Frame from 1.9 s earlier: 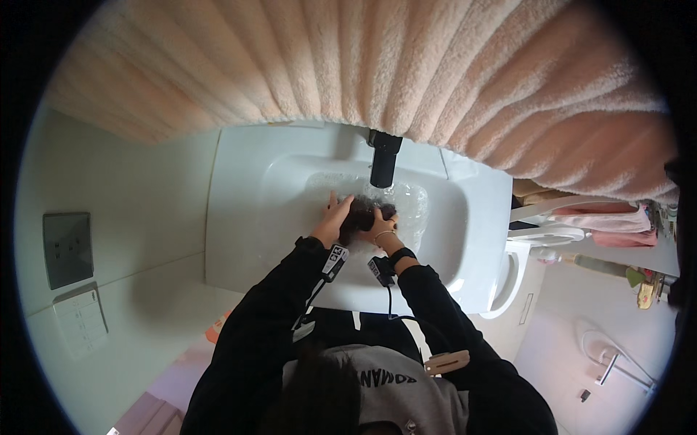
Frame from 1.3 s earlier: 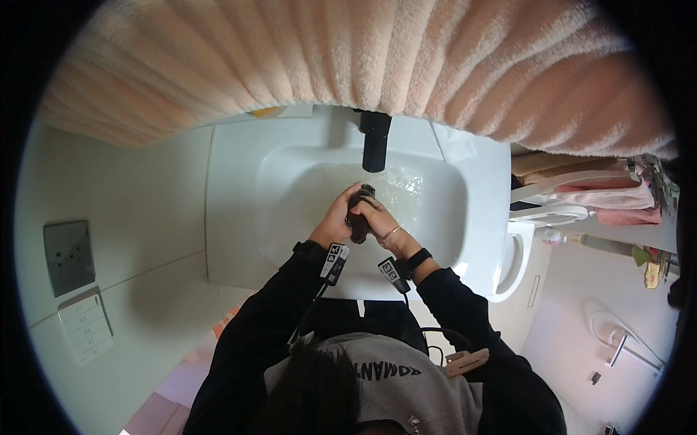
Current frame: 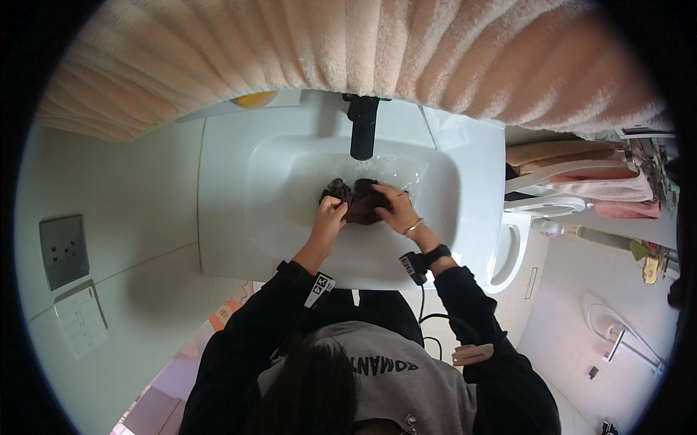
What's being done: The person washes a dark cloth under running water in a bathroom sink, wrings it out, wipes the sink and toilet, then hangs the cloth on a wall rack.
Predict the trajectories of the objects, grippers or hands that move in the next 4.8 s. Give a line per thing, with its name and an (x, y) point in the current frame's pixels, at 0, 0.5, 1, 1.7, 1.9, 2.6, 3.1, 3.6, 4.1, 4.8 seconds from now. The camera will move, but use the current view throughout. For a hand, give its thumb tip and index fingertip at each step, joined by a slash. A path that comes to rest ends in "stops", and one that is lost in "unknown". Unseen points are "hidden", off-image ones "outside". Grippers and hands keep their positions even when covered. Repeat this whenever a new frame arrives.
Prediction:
dark brown cloth: (360, 201) (342, 209) (354, 209) (340, 204) (337, 205) (331, 211) (342, 197) (335, 195) (340, 190) (364, 189)
left hand: (345, 204)/(341, 208) (304, 201)/(307, 196) (307, 212)/(298, 215) (290, 209)/(282, 202) (306, 212)/(299, 206) (322, 198)/(340, 205) (349, 207)/(351, 202) (325, 202)/(324, 204) (327, 207)/(324, 211) (345, 172)/(358, 170)
right hand: (376, 209)/(375, 195) (348, 237)/(351, 222) (401, 197)/(402, 186) (397, 198)/(392, 174) (354, 219)/(342, 194) (332, 221)/(327, 225) (354, 196)/(347, 204) (353, 225)/(354, 214) (364, 221)/(354, 210) (377, 182)/(365, 181)

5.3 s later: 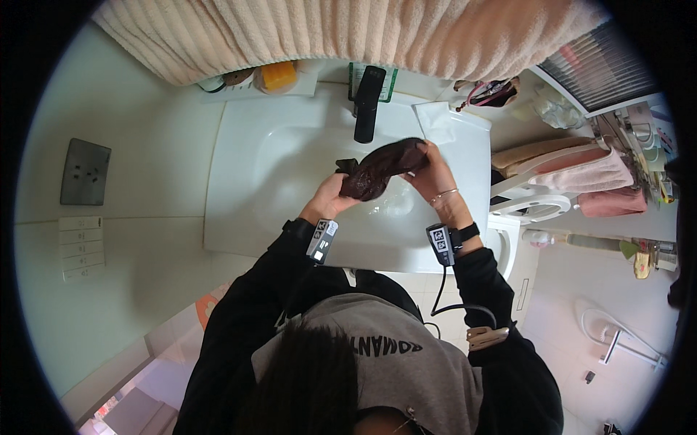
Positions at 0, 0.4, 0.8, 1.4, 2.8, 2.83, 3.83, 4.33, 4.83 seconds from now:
dark brown cloth: (379, 170) (371, 181) (354, 191) (346, 198) (366, 173) (368, 172) (359, 173) (365, 175) (377, 184)
left hand: (354, 173)/(365, 170) (364, 174)/(376, 178) (356, 176)/(354, 181) (338, 178)/(344, 184) (374, 202)/(368, 169) (376, 200)/(370, 168) (350, 174)/(355, 153) (356, 170)/(363, 166) (353, 187)/(381, 158)
right hand: (421, 145)/(410, 138) (363, 177)/(384, 177) (360, 174)/(357, 181) (351, 179)/(345, 189) (361, 169)/(362, 172) (362, 167)/(362, 169) (380, 184)/(385, 154) (358, 194)/(357, 164) (367, 192)/(365, 189)

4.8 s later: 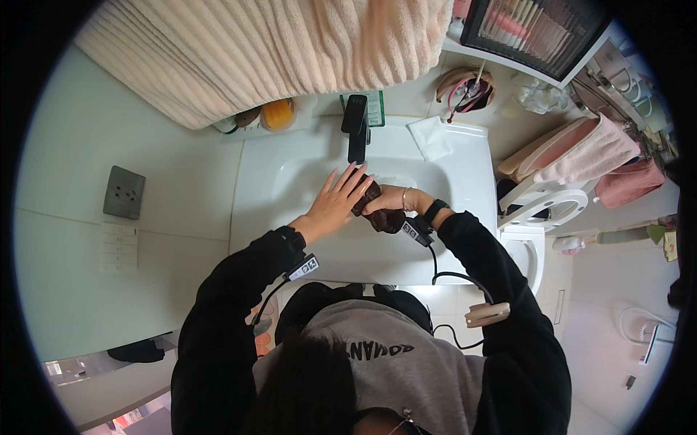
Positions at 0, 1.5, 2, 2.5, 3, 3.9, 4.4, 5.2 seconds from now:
left hand: (351, 209)/(372, 179) (378, 214)/(373, 214) (359, 207)/(379, 176) (359, 197)/(370, 182) (366, 209)/(359, 201) (356, 214)/(365, 178) (358, 192)/(366, 177) (369, 212)/(364, 214)
right hand: (366, 213)/(366, 212) (375, 206)/(363, 191) (372, 202)/(370, 194) (372, 229)/(370, 190) (374, 209)/(375, 194) (376, 204)/(373, 193) (359, 220)/(374, 194) (367, 206)/(376, 199)

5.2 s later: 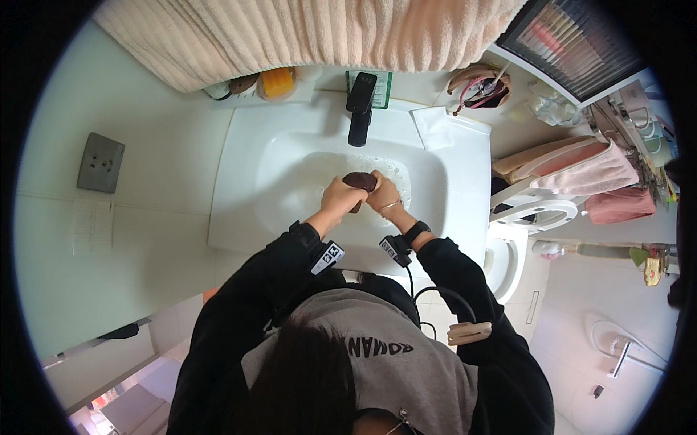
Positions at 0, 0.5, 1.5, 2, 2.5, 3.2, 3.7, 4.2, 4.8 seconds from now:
dark brown cloth: (359, 184) (324, 201) (252, 205) (264, 202) (323, 191) (333, 171) (480, 227) (426, 252) (291, 179)
left hand: (361, 195)/(356, 197) (328, 207)/(319, 202) (260, 223)/(250, 217) (274, 219)/(268, 214) (318, 195)/(322, 190) (290, 200)/(298, 195) (276, 203)/(287, 198) (254, 212)/(265, 209) (238, 226)/(245, 222)
right hand: (359, 189)/(369, 182) (324, 208)/(329, 199) (359, 205)/(361, 201) (368, 195)/(366, 189) (350, 197)/(344, 201) (346, 163)/(350, 150) (499, 219)/(499, 212) (427, 273)/(432, 254) (291, 200)/(291, 180)

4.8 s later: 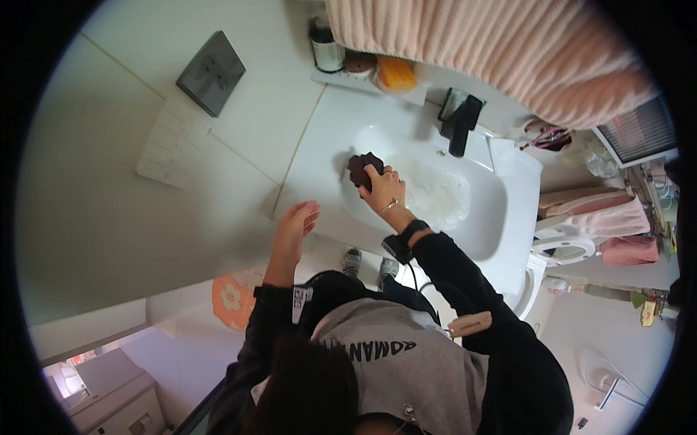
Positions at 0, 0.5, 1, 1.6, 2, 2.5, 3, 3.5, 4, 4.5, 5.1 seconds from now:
dark brown cloth: (366, 171) (318, 150) (404, 120) (361, 180) (412, 249) (521, 224) (529, 197) (486, 272) (325, 217) (422, 229) (333, 206)
left hand: (308, 206)/(313, 204) (291, 205)/(298, 205) (300, 210)/(306, 209) (301, 200)/(306, 199) (332, 200)/(336, 200) (399, 250)/(397, 246) (411, 297)/(411, 293) (385, 340)/(388, 333) (340, 374)/(342, 367) (342, 367)/(345, 361) (350, 376)/(352, 371)
right hand: (361, 192)/(366, 172) (320, 160)/(310, 148) (400, 127)/(409, 124) (366, 185)/(366, 169) (416, 269)/(414, 248) (523, 235)/(526, 218) (529, 205)/(537, 194) (491, 289)/(488, 273) (335, 225)/(321, 220) (424, 244)/(417, 236) (343, 223)/(335, 217)

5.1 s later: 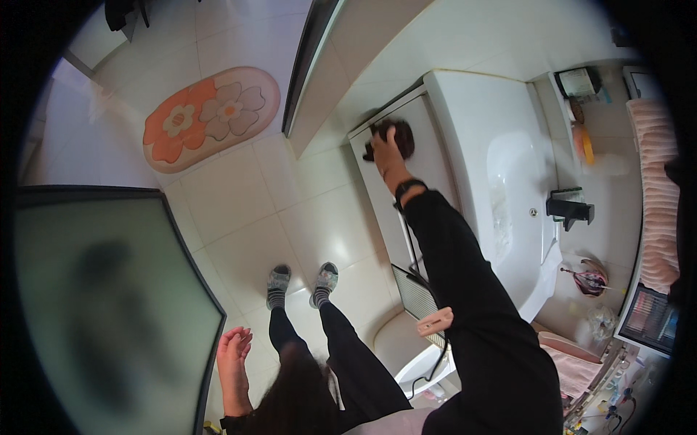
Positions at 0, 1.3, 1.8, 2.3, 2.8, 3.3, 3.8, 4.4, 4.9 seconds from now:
dark brown cloth: (392, 140) (441, 270) (417, 168) (365, 132) (366, 175) (393, 258) (403, 309) (437, 295) (411, 364)
left hand: (235, 334)/(240, 329) (226, 324)/(231, 318) (223, 326)/(228, 321) (242, 339)/(245, 335) (242, 339)/(244, 337) (233, 331)/(236, 329) (242, 309)/(247, 303) (300, 321)/(302, 310) (409, 368)/(405, 361)
right hand: (382, 163)/(379, 150) (429, 277)/(431, 268) (402, 177)/(402, 165) (355, 147)/(354, 137) (353, 185)/(353, 182) (377, 259)/(379, 258) (387, 321)/(389, 316) (420, 305)/(423, 301) (409, 368)/(410, 362)

